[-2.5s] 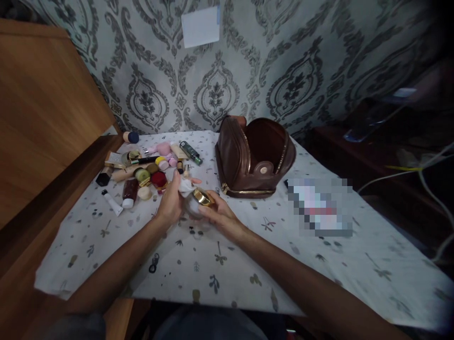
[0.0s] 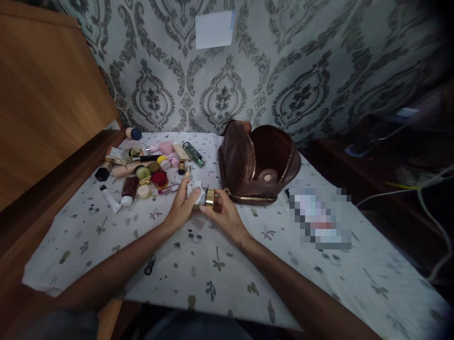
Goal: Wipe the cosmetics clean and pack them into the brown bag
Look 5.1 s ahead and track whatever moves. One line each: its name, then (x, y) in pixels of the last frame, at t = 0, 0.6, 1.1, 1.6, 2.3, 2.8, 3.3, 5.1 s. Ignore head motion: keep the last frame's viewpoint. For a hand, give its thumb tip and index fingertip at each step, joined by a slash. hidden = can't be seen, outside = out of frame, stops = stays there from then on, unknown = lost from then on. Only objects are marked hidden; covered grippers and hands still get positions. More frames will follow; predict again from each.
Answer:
frosted jar with gold lid: (206, 197) (204, 200) (204, 200) (201, 199) (202, 196) (213, 189) (206, 194) (251, 145)
white wipe: (196, 192) (193, 191) (195, 191) (193, 190) (187, 191) (201, 192) (192, 189) (195, 204)
left hand: (199, 187)/(197, 185) (198, 184)/(197, 185) (200, 187)/(199, 186) (198, 187)/(197, 186) (195, 183)/(195, 187) (193, 197)/(207, 188) (192, 183)/(199, 183) (206, 194)/(196, 200)
right hand: (199, 206)/(207, 193) (197, 213)/(205, 186) (198, 213)/(206, 190) (205, 198)/(204, 194) (209, 198)/(207, 192) (221, 185)/(214, 187) (210, 197)/(209, 187) (242, 150)/(245, 149)

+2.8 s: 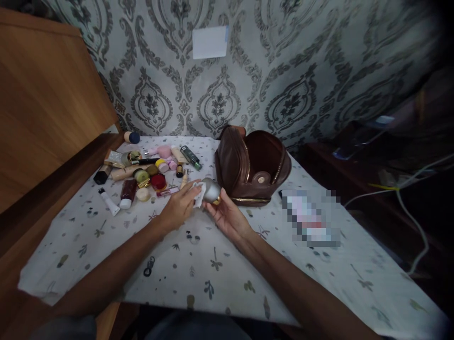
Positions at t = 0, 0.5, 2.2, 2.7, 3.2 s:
frosted jar with gold lid: (211, 191) (204, 196) (241, 151) hidden hidden
white wipe: (199, 194) (191, 191) (193, 205) (190, 206) (185, 201)
left hand: (192, 198)/(204, 190) (191, 185)/(197, 185) (204, 196)/(195, 202) (201, 197)/(195, 202) (193, 186)/(190, 195)
right hand: (218, 187)/(211, 189) (208, 199)/(207, 189) (237, 154)/(240, 152) unknown

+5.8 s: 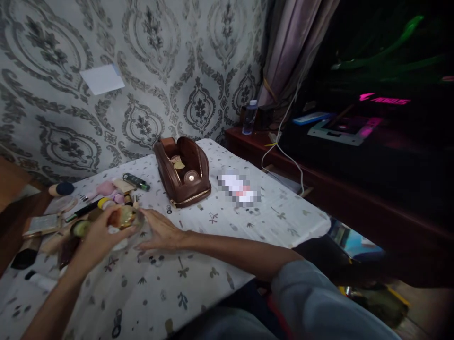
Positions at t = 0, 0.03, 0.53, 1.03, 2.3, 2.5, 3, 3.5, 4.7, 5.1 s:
frosted jar with gold lid: (130, 219) (131, 219) (153, 222) (159, 221) (152, 222) (154, 223) (156, 221) (161, 218) (150, 223) (152, 223)
white wipe: hidden hidden (127, 232) (152, 218) (140, 225) (138, 226) (146, 230) (158, 219) (138, 231) (136, 227)
right hand: (135, 251)/(136, 207) (137, 250)/(138, 206) (148, 239)/(146, 210) (149, 236)/(146, 216) (148, 242)/(150, 220) (148, 241)/(152, 221) (147, 240)/(152, 222) (153, 233)/(153, 221) (144, 239)/(143, 214) (145, 237)/(146, 215)

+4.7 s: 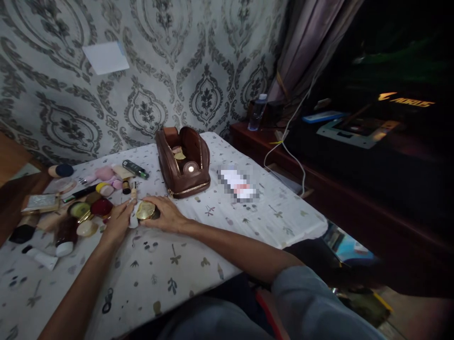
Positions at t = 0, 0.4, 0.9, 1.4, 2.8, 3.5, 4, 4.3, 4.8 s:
frosted jar with gold lid: (147, 211) (146, 211) (151, 208) (154, 209) (154, 213) (153, 221) (154, 217) (156, 218) (153, 224)
white wipe: (134, 216) (132, 212) (140, 208) (143, 207) (144, 207) (143, 215) (145, 209) (146, 214) (140, 215)
left hand: (140, 199)/(140, 206) (134, 202)/(138, 199) (140, 211)/(143, 200) (143, 208)/(148, 200) (148, 205)/(155, 201) (144, 208)/(152, 208) (145, 207)/(152, 203) (145, 217)/(152, 209) (139, 210)/(150, 215)
right hand: (140, 225)/(140, 200) (140, 222)/(143, 202) (144, 219)/(144, 200) (154, 219)/(152, 199) (158, 222)/(155, 202) (160, 231)/(153, 212) (160, 228)/(152, 207) (158, 233)/(155, 213) (161, 236)/(152, 214)

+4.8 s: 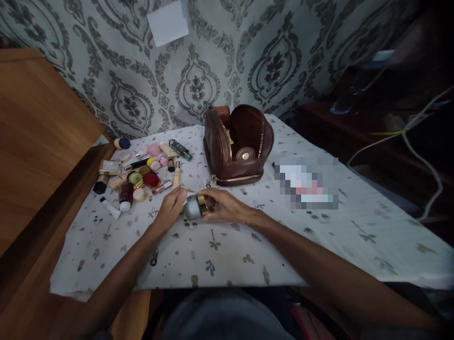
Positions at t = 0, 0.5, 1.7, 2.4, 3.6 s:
frosted jar with gold lid: (196, 206) (196, 207) (198, 190) (193, 199) (198, 185)
white wipe: (185, 195) (183, 204) (184, 203) (167, 190) (172, 200)
left hand: (186, 190)/(194, 197) (196, 227)/(193, 194) (193, 203)/(191, 204) (178, 190)/(173, 189) (182, 197)/(186, 190)
right hand: (202, 220)/(195, 196) (202, 221)/(195, 197) (199, 201)/(203, 181) (197, 208)/(193, 193) (203, 189)/(201, 185)

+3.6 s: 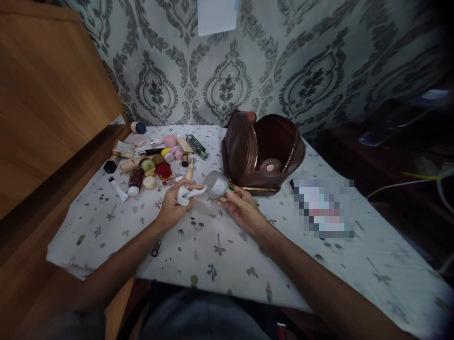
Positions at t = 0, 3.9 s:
right hand: (224, 191)/(220, 186) (225, 163)/(235, 179)

